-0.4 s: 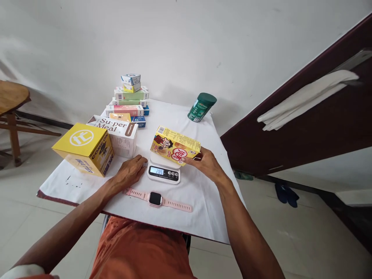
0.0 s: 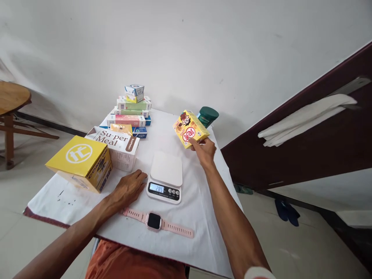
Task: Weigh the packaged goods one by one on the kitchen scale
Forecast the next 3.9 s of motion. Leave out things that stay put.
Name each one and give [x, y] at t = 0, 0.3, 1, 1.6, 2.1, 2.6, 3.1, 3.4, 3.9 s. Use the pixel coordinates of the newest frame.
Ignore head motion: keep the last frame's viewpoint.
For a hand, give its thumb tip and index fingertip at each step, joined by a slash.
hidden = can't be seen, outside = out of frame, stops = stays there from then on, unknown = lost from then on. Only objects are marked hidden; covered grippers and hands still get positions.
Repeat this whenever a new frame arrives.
yellow snack box with red logo: [190, 129] [189, 119] stops
white Super Meal box: [115, 145] [115, 145] [115, 145] [129, 146] [181, 158] [180, 167] [178, 164] [187, 155] [229, 143]
right hand: [189, 139]/[193, 139] [182, 126]/[187, 125] [137, 153]/[141, 132] [140, 152]/[150, 132] [197, 169]/[203, 146] [196, 181]/[198, 150] [189, 182]/[187, 161] [197, 168]/[199, 159] [224, 150]/[233, 155]

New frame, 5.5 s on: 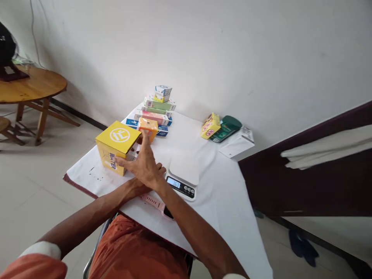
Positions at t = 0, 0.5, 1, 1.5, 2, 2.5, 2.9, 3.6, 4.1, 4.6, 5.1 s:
yellow WATER box: [119, 146] [167, 131] [203, 156] [202, 155] [202, 155] [220, 145] [232, 134] stops
orange package: [148, 128] [148, 128] [148, 128] [148, 128] [148, 128] [148, 128] [148, 128] [148, 128] [150, 131] [160, 134] [209, 164]
right hand: [106, 163]/[140, 124] [168, 143]/[198, 116] [204, 161]/[224, 148] [230, 165]/[231, 148] [225, 169]/[213, 172] [232, 169]/[217, 173] [229, 169]/[216, 175] [218, 169]/[209, 173] [219, 170]/[210, 175] [219, 170]/[210, 176] [222, 169]/[212, 175]

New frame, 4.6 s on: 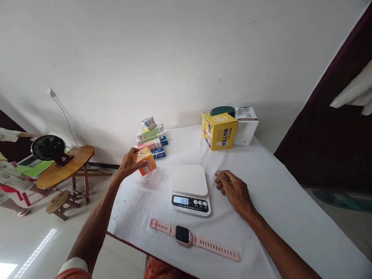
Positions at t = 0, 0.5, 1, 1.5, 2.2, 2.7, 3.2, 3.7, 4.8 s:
orange package: [146, 161] [189, 171] [189, 172] [189, 172] [217, 142] [246, 145] [243, 147] stops
pink toothpaste box: [149, 145] [149, 145] [149, 145] [149, 145] [149, 145] [149, 145] [149, 145] [147, 146] [184, 171]
left hand: [147, 163]/[140, 153] [189, 178]/[184, 161] [170, 163]/[169, 157] [188, 181]/[181, 151] [220, 141]/[208, 131] [255, 147]/[245, 136] [255, 150]/[239, 134] [147, 154]/[138, 142] [173, 178]/[168, 167]
right hand: [217, 171]/[217, 181] [218, 169]/[218, 180] [217, 171]/[214, 179] [219, 170]/[217, 180] [214, 176]/[211, 179] [222, 195]/[228, 181] [226, 197]/[227, 184] unknown

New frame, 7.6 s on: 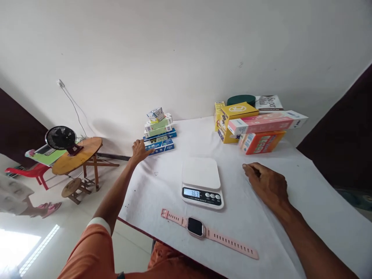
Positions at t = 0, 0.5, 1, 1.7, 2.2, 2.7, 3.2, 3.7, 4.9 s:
blue toothpaste box: [158, 146] [155, 153] [163, 151] [205, 166] [206, 166] [220, 126] [277, 101] [277, 105] [270, 106]
left hand: [154, 149]/[146, 142] [150, 165]/[146, 157] [157, 161]/[151, 151] [193, 169]/[189, 151] [195, 173]/[194, 155] [208, 138]/[203, 126] [261, 113]/[257, 102] [263, 118]/[262, 96] [160, 114]/[148, 110]
right hand: [243, 166]/[245, 173] [244, 165]/[247, 173] [247, 163]/[246, 171] [249, 162]/[245, 169] [249, 162]/[245, 169] [251, 162]/[247, 170] [250, 163]/[247, 170] [250, 164]/[248, 172] [247, 164]/[246, 170]

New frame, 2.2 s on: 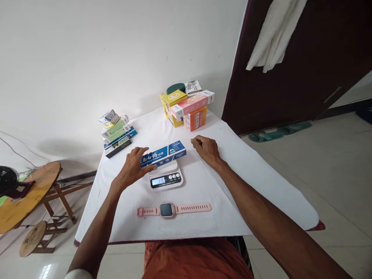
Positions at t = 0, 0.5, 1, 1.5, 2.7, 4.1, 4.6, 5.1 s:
blue toothpaste box: [161, 156] [161, 118] [194, 88] [193, 91] [190, 93] stops
white and blue soap box: [108, 117] [108, 117] [108, 117] [108, 117] [108, 119] [159, 159] [164, 150] [181, 131]
left hand: [155, 165]/[150, 150] [155, 131]/[149, 121] [187, 100]/[182, 91] [188, 104]/[183, 86] [113, 120]/[100, 119] [148, 162]/[143, 146] [165, 155]/[162, 145] [175, 135]/[183, 124]

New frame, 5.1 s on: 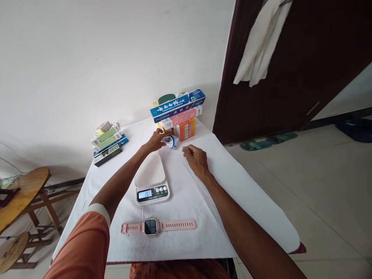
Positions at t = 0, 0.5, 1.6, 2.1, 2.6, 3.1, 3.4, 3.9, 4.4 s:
white and yellow soap box: [103, 129] [103, 129] [147, 167] [147, 170] [155, 155] [168, 137] stops
left hand: [165, 145]/[173, 134] [119, 134]/[113, 124] [148, 176]/[147, 160] [137, 166]/[130, 148] [155, 164]/[155, 150] [166, 142]/[162, 127] [147, 149]/[141, 134] [105, 143]/[91, 138] unknown

